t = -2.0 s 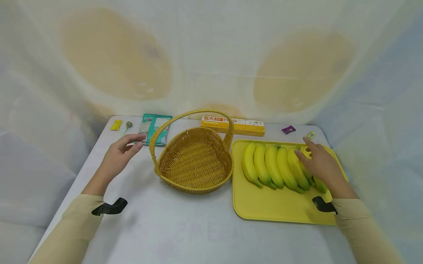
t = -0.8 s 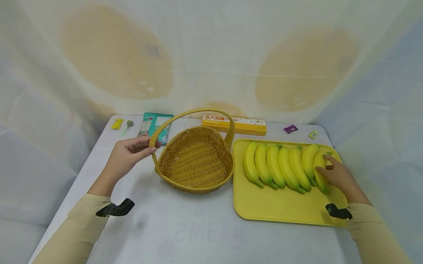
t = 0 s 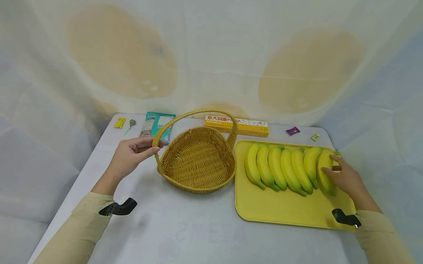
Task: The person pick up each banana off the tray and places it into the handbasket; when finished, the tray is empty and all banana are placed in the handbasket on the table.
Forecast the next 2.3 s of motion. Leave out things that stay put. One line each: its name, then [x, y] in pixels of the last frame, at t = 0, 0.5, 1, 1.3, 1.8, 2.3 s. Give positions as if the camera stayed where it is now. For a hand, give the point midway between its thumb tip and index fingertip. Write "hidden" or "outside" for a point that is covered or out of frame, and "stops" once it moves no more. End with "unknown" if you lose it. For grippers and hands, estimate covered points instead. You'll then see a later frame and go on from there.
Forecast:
yellow banana: [325, 171] [318, 169] [296, 170] [281, 175] [241, 173] [207, 162]
right hand: [328, 160] [319, 157] [295, 161] [276, 164] [235, 164] [200, 153]

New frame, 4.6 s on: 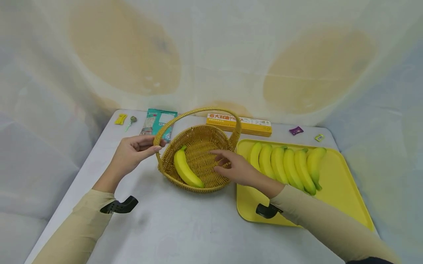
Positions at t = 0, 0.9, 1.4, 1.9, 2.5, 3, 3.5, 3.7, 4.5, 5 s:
yellow banana: [314, 165] [314, 165] [314, 163] [316, 163] [293, 164] [262, 173] [226, 163] [215, 161] [198, 161] [195, 166]
right hand: [213, 161] [293, 153] [315, 155] [315, 155] [292, 156] [260, 166] [222, 157] [210, 153] [192, 154] [190, 158]

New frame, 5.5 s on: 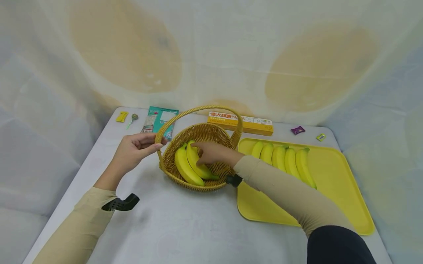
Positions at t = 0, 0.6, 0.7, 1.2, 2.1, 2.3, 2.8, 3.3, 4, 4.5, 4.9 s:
yellow banana: [303, 167] [303, 167] [303, 167] [303, 167] [304, 169] [304, 169] [296, 168] [276, 171] [236, 167] [218, 155] [211, 153]
right hand: [194, 155] [215, 154] [224, 155] [270, 156] [302, 163] [303, 162] [295, 162] [275, 167] [235, 163] [213, 148] [205, 144]

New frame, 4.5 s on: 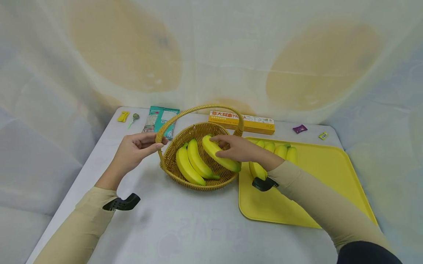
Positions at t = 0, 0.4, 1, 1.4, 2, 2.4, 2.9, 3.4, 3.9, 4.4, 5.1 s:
yellow banana: [218, 155] [211, 152] [208, 157] stops
yellow banana: [291, 155] [291, 155] [291, 155] [291, 155] [291, 155] [291, 155] [291, 155] [294, 168] [299, 172] [292, 167] [257, 174]
right hand: [214, 147] [206, 144] [203, 148] [204, 150] [206, 149] [220, 150] [259, 154] [292, 162] [296, 164] [290, 162] [255, 170]

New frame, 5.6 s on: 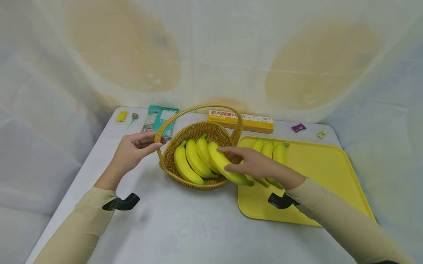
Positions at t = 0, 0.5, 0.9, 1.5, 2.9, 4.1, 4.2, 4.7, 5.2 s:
yellow banana: [225, 166] [203, 158] [191, 156] [180, 162] stops
yellow banana: [279, 154] [279, 154] [279, 154] [279, 154] [279, 154] [286, 166] [286, 166] [281, 168] [261, 172]
right hand: [221, 159] [196, 150] [185, 150] [178, 155] [235, 158] [285, 158] [285, 159] [280, 162] [262, 169]

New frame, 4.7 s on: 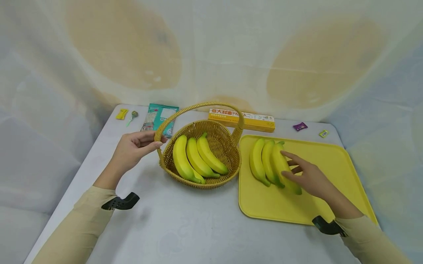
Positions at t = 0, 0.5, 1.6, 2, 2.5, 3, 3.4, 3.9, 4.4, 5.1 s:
yellow banana: [282, 168] [263, 172] [210, 154] [199, 155] [194, 158] stops
right hand: [281, 162] [263, 169] [204, 144] [194, 147] [192, 150] [200, 149] [217, 151] [262, 150] [271, 159] [277, 160]

